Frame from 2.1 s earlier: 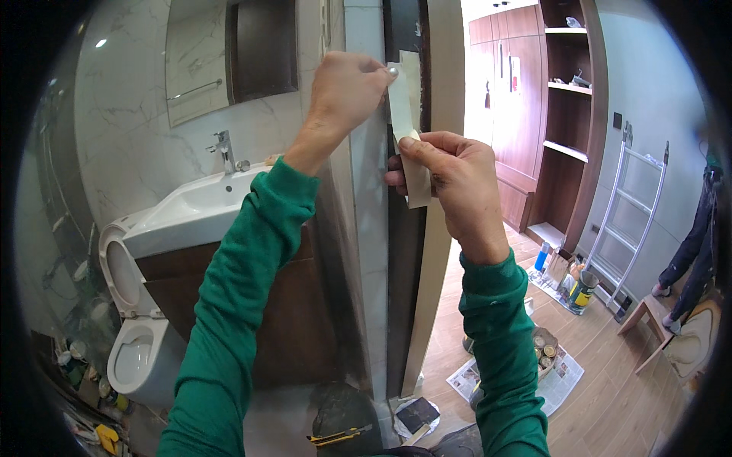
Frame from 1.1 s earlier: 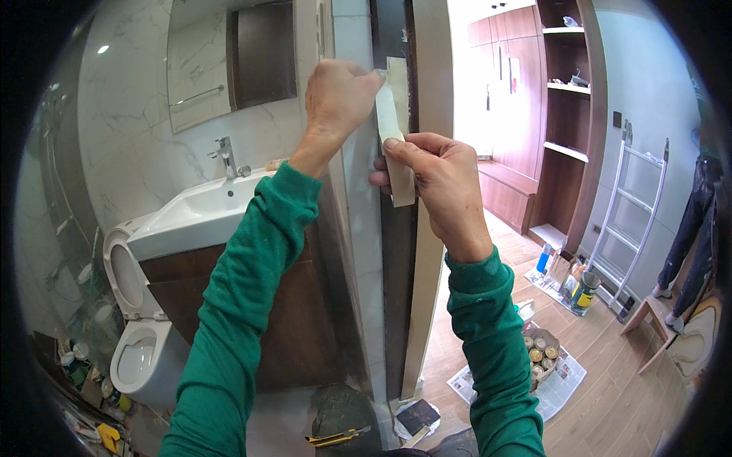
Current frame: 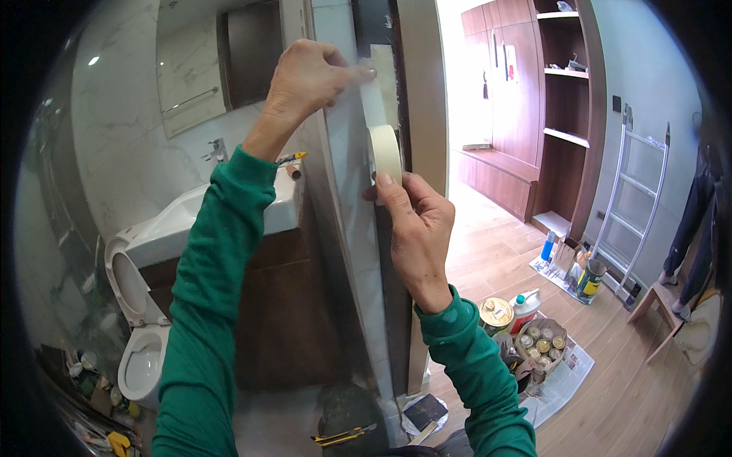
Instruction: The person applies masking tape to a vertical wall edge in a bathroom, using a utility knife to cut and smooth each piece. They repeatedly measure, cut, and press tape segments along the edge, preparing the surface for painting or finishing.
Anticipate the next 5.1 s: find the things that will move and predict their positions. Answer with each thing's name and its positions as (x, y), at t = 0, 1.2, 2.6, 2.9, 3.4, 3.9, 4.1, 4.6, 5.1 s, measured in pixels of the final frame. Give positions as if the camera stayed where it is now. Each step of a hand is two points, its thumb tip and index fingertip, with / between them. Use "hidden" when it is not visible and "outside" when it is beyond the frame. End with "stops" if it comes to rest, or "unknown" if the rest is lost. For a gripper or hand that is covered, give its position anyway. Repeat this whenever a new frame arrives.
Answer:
roll of cream masking tape: (384, 158) (394, 221) stops
yellow and black utility knife: (342, 435) (342, 435) (342, 435) (350, 436) (378, 400) (544, 229) (549, 190) (517, 168) (402, 228)
left hand: (368, 74)/(341, 76) (381, 74)/(344, 83) (339, 415)/(326, 399) (349, 451)/(340, 434) (371, 412)/(380, 388) (377, 141)/(362, 151) (381, 133)/(363, 148) (419, 205)/(403, 151) (371, 220)/(385, 202)
right hand: (381, 172)/(374, 190) (462, 210)/(454, 203) (428, 356)/(425, 356) (402, 373)/(400, 372) (387, 414)/(379, 386) (530, 253)/(533, 227) (536, 202)/(527, 190) (549, 152)/(505, 143) (513, 214)/(526, 162)

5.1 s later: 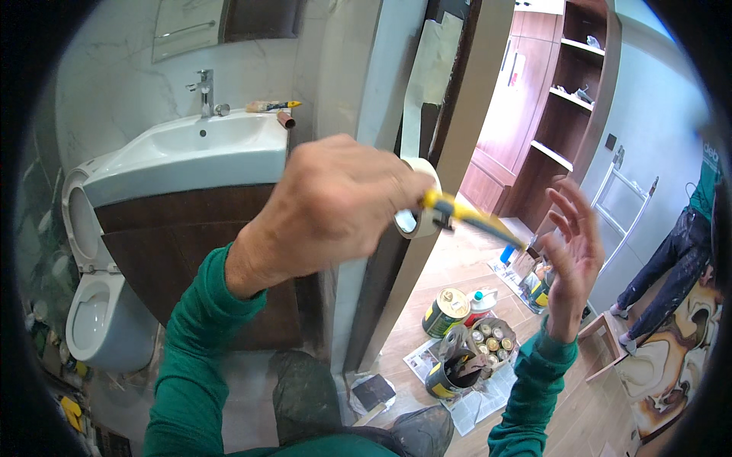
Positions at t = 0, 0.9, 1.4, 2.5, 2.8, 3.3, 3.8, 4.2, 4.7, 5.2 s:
roll of cream masking tape: (417, 200) (417, 200) (397, 192) (399, 202) (402, 197) (402, 196) (400, 198) (405, 197) stops
yellow and black utility knife: (469, 218) (509, 165) (483, 133) (493, 139) (481, 129) (477, 125) (480, 128) (482, 125) (480, 124) (474, 126)
left hand: (405, 195)/(433, 181) (433, 174)/(394, 132) (422, 119)/(416, 138) (423, 118)/(420, 138) (417, 108)/(418, 129) (422, 101)/(423, 125) (418, 107)/(423, 125) stops
right hand: (548, 226)/(559, 180) (504, 183)/(509, 167) (479, 152)/(487, 131) (491, 158)/(496, 131) (480, 148)/(485, 121) (477, 143)/(487, 125) (479, 146)/(491, 128) (481, 145)/(493, 126) (481, 145)/(493, 127) (475, 146)/(495, 136)

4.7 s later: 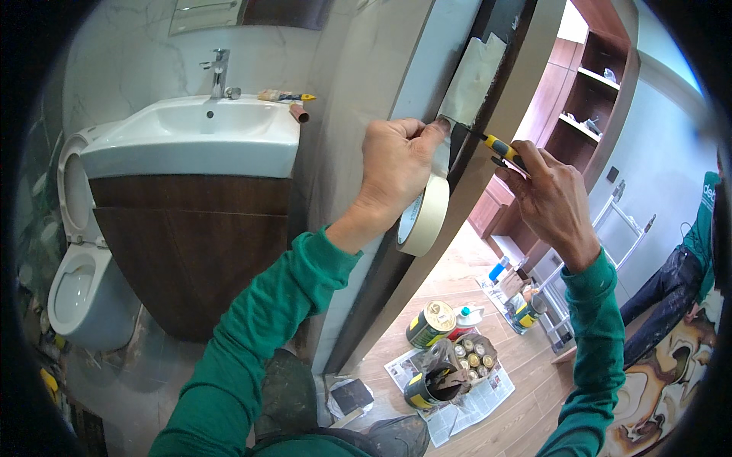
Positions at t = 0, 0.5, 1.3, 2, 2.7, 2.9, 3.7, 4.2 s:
roll of cream masking tape: (423, 215) (423, 215) (422, 217) (423, 221) (427, 222) (427, 223) (413, 335) (433, 360)
yellow and black utility knife: (503, 150) (498, 152) (506, 163) (506, 158) (514, 160) (521, 164) (476, 335) (469, 363)
left hand: (447, 123)/(443, 143) (446, 125)/(445, 146) (445, 126)/(442, 149) (448, 131)/(444, 150) (451, 132)/(447, 151) (451, 133)/(447, 153) (436, 213)/(441, 197) (448, 127)/(450, 122)
right hand: (500, 170)/(514, 154) (494, 171)/(515, 163) (502, 182)/(515, 165) (500, 178)/(514, 161) (509, 177)/(521, 157) (517, 181)/(529, 163) (422, 354)/(427, 345) (448, 369)/(448, 360)

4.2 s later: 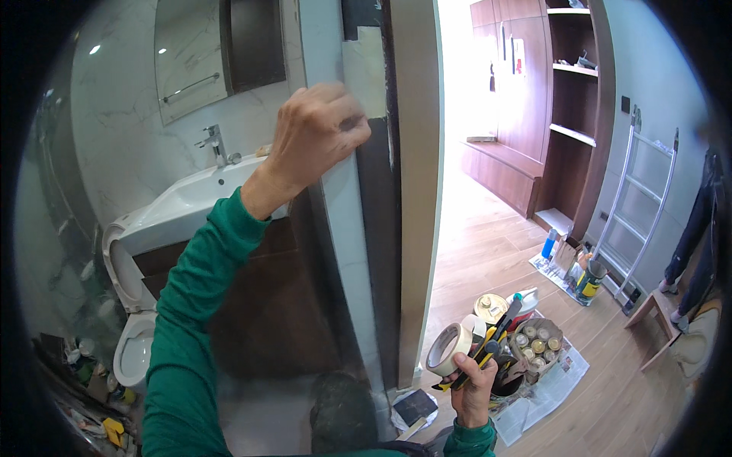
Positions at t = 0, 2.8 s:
roll of cream masking tape: (450, 348) (469, 393)
yellow and black utility knife: (485, 346) (483, 402)
left hand: (359, 121)/(356, 116) (287, 98)/(282, 86)
right hand: (459, 355)/(462, 346) (469, 396)/(469, 392)

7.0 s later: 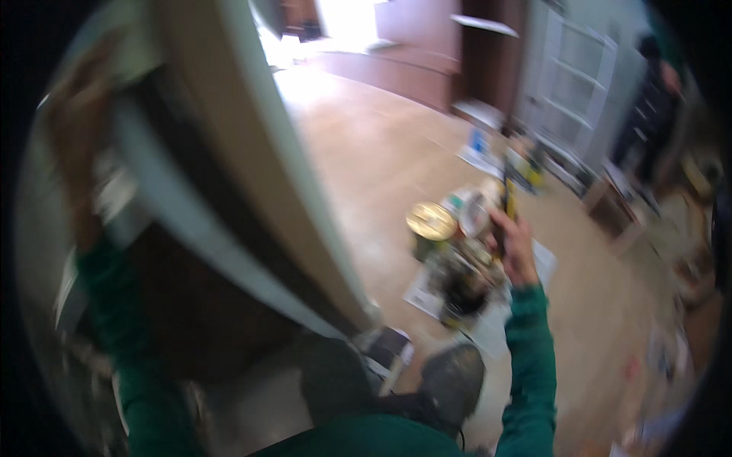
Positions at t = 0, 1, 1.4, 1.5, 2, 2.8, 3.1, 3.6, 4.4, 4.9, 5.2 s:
roll of cream masking tape: (477, 213) (391, 252) (388, 258) (384, 261) (385, 260) (378, 294) (365, 317) (337, 309) (223, 123) (206, 133) (207, 130)
yellow and black utility knife: (508, 200) (425, 283) (424, 281) (420, 283) (428, 283) (412, 308) (397, 313) (368, 305) (240, 107) (218, 114) (220, 110)
left hand: (114, 48)/(111, 42) (145, 21)/(127, 34) (145, 25)/(126, 32) (148, 29)/(128, 32) (106, 157)/(66, 112) (256, 411)/(240, 365) (347, 327)/(347, 295) (299, 263)/(302, 251) (123, 14)/(131, 25) stops
right hand: (498, 215)/(497, 220) (396, 301)/(395, 287) (397, 301)/(393, 286) (394, 302)/(389, 287) (398, 304)/(388, 283) (382, 336)/(377, 318) (366, 346)/(371, 340) (341, 324)/(346, 321) (162, 161)/(213, 129) (146, 171)/(191, 144) (147, 172)/(192, 145)

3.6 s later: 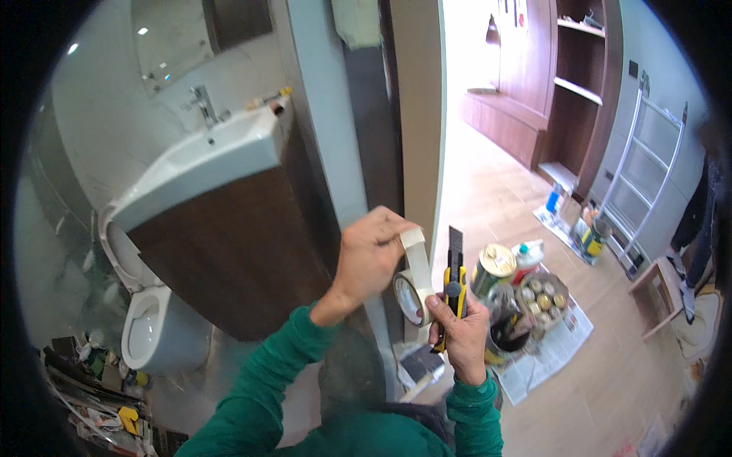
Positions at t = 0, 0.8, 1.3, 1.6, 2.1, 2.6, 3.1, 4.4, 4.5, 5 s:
roll of cream masking tape: (413, 297) (391, 110) (377, 111) (379, 110) (375, 108) (357, 173) (355, 175) (425, 178) stops
yellow and black utility knife: (453, 290) (451, 105) (439, 102) (441, 101) (442, 97) (398, 148) (397, 159) (510, 106) (507, 101) (483, 47)
left hand: (416, 236)/(422, 227) outside outside outside outside/(320, 16) outside/(305, 10) (348, 44)/(319, 59) (394, 72)/(369, 73) (390, 72)/(368, 71) (372, 49)/(366, 54)
right hand: (427, 298)/(429, 300) (402, 109)/(415, 110) (389, 108)/(402, 111) (388, 109)/(401, 112) (397, 104)/(400, 107) (364, 159)/(369, 174) (366, 168)/(369, 178) (504, 116)/(504, 92) (502, 115)/(503, 88) (476, 70)/(477, 34)

